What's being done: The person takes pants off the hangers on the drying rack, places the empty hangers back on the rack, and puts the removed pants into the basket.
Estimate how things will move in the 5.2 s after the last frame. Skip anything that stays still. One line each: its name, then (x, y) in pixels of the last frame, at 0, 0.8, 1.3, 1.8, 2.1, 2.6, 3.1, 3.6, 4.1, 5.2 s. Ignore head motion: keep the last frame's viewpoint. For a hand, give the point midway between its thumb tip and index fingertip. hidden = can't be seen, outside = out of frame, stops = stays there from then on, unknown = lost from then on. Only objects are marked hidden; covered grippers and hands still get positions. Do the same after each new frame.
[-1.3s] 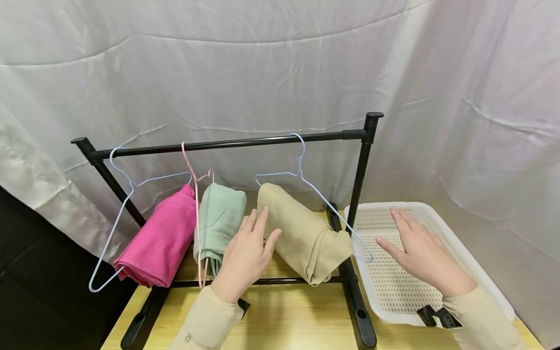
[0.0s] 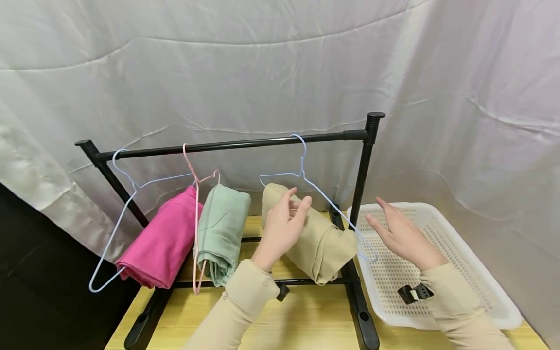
left hand: (305, 192) (321, 186) (325, 184) (319, 185) (317, 186) (314, 186) (312, 186) (311, 185) (309, 186) (297, 207)
right hand: (373, 206) (365, 201) (360, 199) (357, 200) (357, 201) (356, 202) stops

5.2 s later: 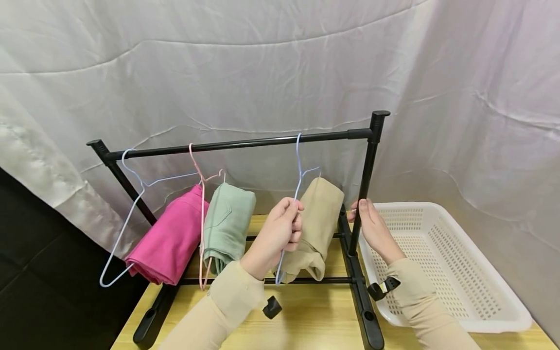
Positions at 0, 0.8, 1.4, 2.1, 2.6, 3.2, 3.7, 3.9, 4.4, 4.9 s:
folded beige pants: (316, 227) (314, 225) (312, 216) (310, 220) (311, 227) (309, 234) (308, 239) (306, 240) (306, 245) (306, 249)
light blue wire hanger: (301, 176) (300, 176) (296, 168) (292, 172) (293, 179) (292, 186) (290, 192) (289, 192) (289, 197) (291, 200)
left hand: (302, 205) (292, 208) (287, 201) (284, 207) (285, 216) unknown
right hand: (358, 204) (358, 204) (359, 204) (359, 204) (359, 204) (363, 209) (362, 227) (354, 231) (342, 234) (323, 238)

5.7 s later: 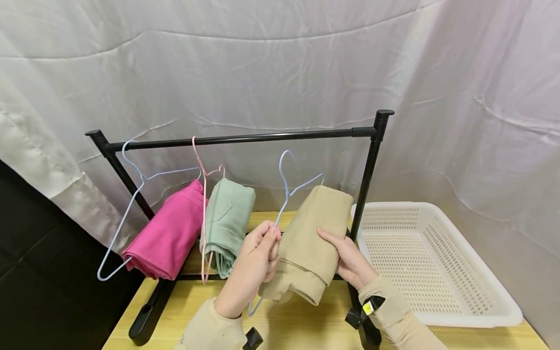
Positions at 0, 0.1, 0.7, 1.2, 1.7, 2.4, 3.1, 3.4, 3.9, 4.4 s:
folded beige pants: (309, 243) (309, 243) (312, 241) (311, 240) (309, 239) (310, 239) (308, 242) (312, 240) (317, 235) (323, 234)
light blue wire hanger: (289, 195) (289, 196) (286, 199) (286, 201) (283, 203) (276, 205) (272, 211) (272, 214) (272, 218) (272, 219)
left hand: (280, 234) (280, 234) (279, 236) (279, 236) (277, 237) (271, 237) (269, 244) (269, 246) stops
right hand: (320, 230) (320, 230) (323, 220) (320, 219) (318, 218) (320, 215) (319, 213) (320, 213) (327, 209) (331, 210)

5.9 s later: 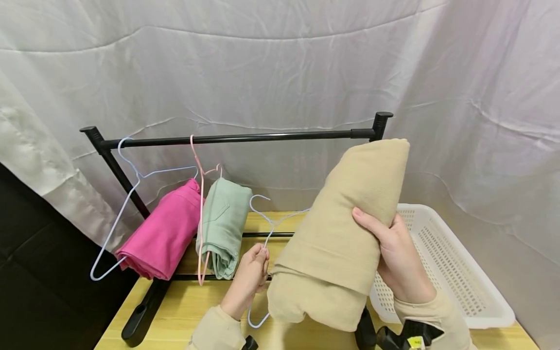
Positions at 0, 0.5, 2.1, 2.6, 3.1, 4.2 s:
folded beige pants: (339, 236) (349, 237) (420, 250) (441, 241) hidden (418, 239)
light blue wire hanger: (273, 225) (274, 224) (277, 214) stops
right hand: (355, 206) (363, 207) (434, 218) (452, 214) unknown

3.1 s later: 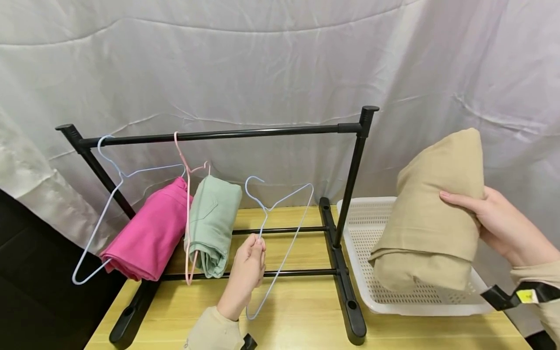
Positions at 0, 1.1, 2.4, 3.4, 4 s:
folded beige pants: hidden (402, 227) (402, 246) (402, 253) (395, 253)

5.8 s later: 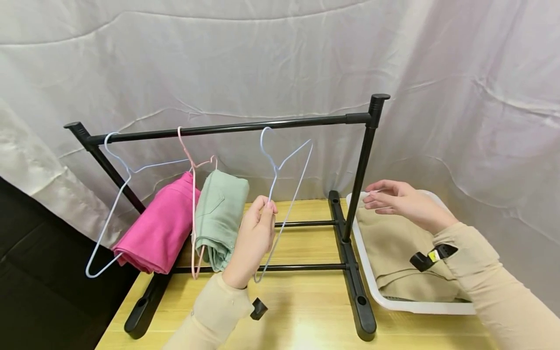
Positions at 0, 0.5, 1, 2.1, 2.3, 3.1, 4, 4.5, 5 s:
light blue wire hanger: (277, 171) (285, 158) (299, 150) (305, 156) (306, 156) (303, 160) stops
left hand: (277, 207) (285, 194) (299, 184) (309, 191) (309, 193) (307, 197) (291, 204) (279, 211) (242, 197)
right hand: (369, 194) (363, 192) (356, 187) (352, 191) stops

